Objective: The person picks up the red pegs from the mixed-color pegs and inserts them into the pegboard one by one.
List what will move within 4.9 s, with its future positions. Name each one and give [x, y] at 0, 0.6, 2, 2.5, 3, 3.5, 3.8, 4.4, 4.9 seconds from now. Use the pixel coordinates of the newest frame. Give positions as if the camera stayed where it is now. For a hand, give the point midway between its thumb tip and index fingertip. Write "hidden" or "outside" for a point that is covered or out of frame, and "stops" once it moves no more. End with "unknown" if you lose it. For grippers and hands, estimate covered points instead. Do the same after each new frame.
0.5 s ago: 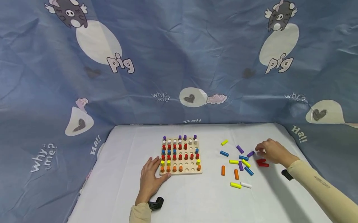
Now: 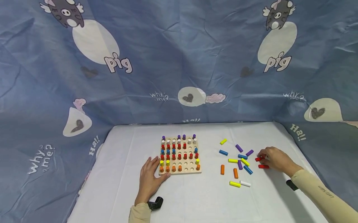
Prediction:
red peg: [260, 159] [259, 154] [217, 141] [201, 141] [192, 144] [191, 146] stops
right hand: [256, 160] [257, 156] [216, 138] [199, 141] [190, 143] [187, 145] stops

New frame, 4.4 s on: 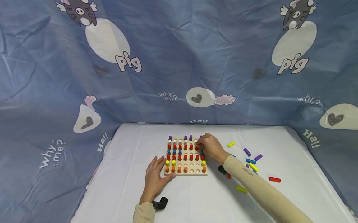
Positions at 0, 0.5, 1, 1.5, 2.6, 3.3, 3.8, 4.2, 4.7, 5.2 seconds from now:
red peg: [275, 180] [275, 180] [275, 180] [275, 180] [275, 180] [275, 180] [276, 180] [274, 167] [252, 149] [224, 143]
right hand: [193, 145] [192, 147] [191, 147] [192, 145] [255, 163] [272, 181] [274, 180] [272, 167] [250, 149] [223, 142]

